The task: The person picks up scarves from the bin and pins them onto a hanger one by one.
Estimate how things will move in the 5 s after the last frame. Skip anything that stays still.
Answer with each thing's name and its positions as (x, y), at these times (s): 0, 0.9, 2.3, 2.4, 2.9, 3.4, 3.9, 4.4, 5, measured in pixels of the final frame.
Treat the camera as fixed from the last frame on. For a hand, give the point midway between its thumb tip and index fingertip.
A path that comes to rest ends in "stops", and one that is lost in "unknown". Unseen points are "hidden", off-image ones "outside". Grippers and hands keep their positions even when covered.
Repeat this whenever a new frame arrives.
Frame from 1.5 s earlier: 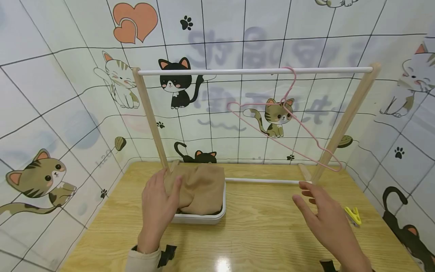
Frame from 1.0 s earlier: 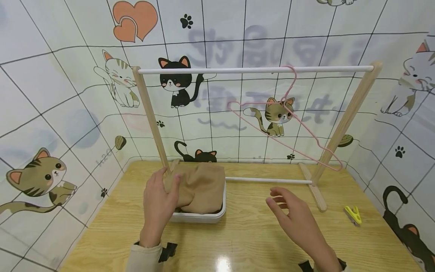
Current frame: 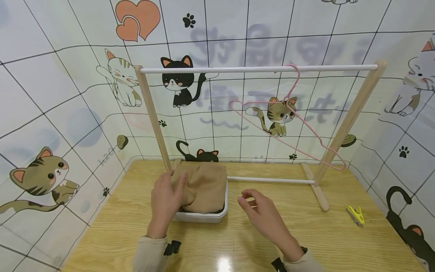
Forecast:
left hand: (182, 174) (195, 181) (198, 192) (198, 193) (201, 193) (196, 198) (186, 177) (199, 185) (195, 194)
right hand: (241, 196) (229, 198) (226, 203) stops

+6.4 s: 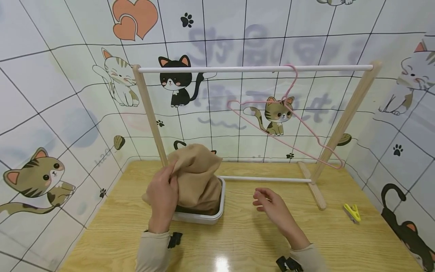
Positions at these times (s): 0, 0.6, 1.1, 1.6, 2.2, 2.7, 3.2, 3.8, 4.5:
left hand: (179, 166) (175, 165) (172, 165) stops
right hand: (258, 191) (285, 180) (310, 171) (331, 160) (331, 153) (324, 150) (316, 151) stops

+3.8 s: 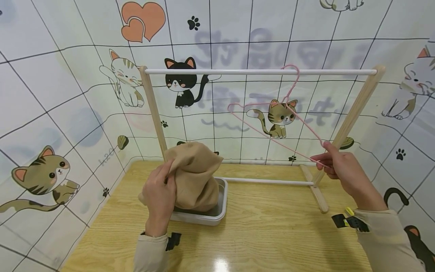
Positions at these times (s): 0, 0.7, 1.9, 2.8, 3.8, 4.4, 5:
tan scarf: (190, 177) (189, 177) (188, 177) (193, 178) (202, 181) (205, 182) (209, 183)
pink wire hanger: (287, 125) (289, 122) (272, 137) (253, 151) (238, 159) (236, 160) (233, 161)
left hand: (176, 165) (175, 164) (173, 164) (177, 165) (187, 167) (191, 168) (198, 168)
right hand: (321, 152) (322, 151) (310, 167) (292, 180) (278, 187) (277, 188) (275, 189)

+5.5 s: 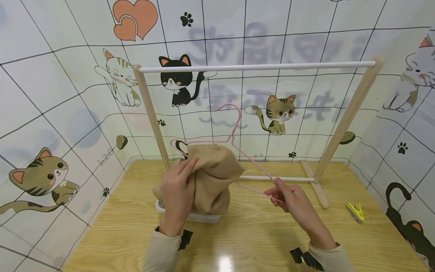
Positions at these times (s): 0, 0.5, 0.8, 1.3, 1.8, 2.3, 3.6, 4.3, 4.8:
tan scarf: (207, 180) (213, 178) (216, 175) (221, 174) (223, 174) (219, 184) (216, 181) stops
pink wire hanger: (230, 159) (227, 159) (225, 159) (220, 160) (217, 160) (228, 153) (233, 153) stops
left hand: (197, 164) (206, 156) (212, 150) (228, 143) (233, 142) (230, 148) (194, 155) (252, 187) (241, 177)
right hand: (273, 187) (271, 189) (268, 191) (265, 195) (262, 194) (278, 193) (291, 191) stops

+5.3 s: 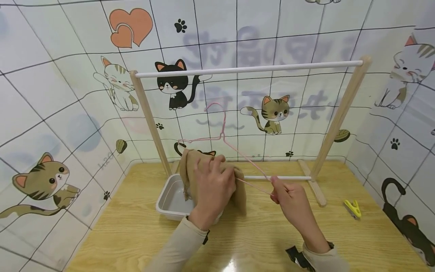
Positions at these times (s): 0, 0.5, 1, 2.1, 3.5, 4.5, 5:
tan scarf: (209, 181) (218, 188) (228, 185) (236, 178) (265, 197) (260, 205) (263, 211)
pink wire hanger: (223, 156) (225, 156) (234, 151) (251, 140) (275, 153) (266, 159) (261, 161)
left hand: (234, 172) (255, 186) (215, 184) (167, 187) (159, 189) (220, 185) (234, 198)
right hand: (278, 191) (279, 190) (286, 187) (310, 181) (353, 189) (341, 188) (339, 189)

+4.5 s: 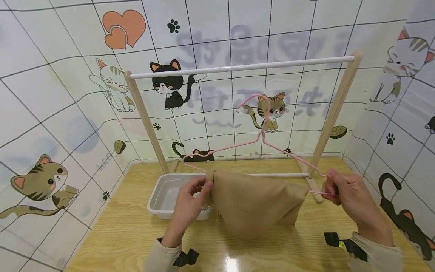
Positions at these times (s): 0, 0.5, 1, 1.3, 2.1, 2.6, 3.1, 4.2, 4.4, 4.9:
tan scarf: (254, 202) (257, 208) (256, 208) (253, 212) (249, 213) (247, 214) (241, 210) stops
pink wire hanger: (260, 157) (255, 159) (251, 159) (247, 163) (249, 161) (245, 162) (243, 163) (238, 166) stops
left hand: (215, 183) (229, 196) (224, 196) (216, 194) (205, 189) (259, 193) (294, 194) (292, 199) (294, 196) (300, 191)
right hand: (333, 184) (331, 185) (328, 185) (326, 186) (329, 186) (324, 186) (322, 186) (317, 187) stops

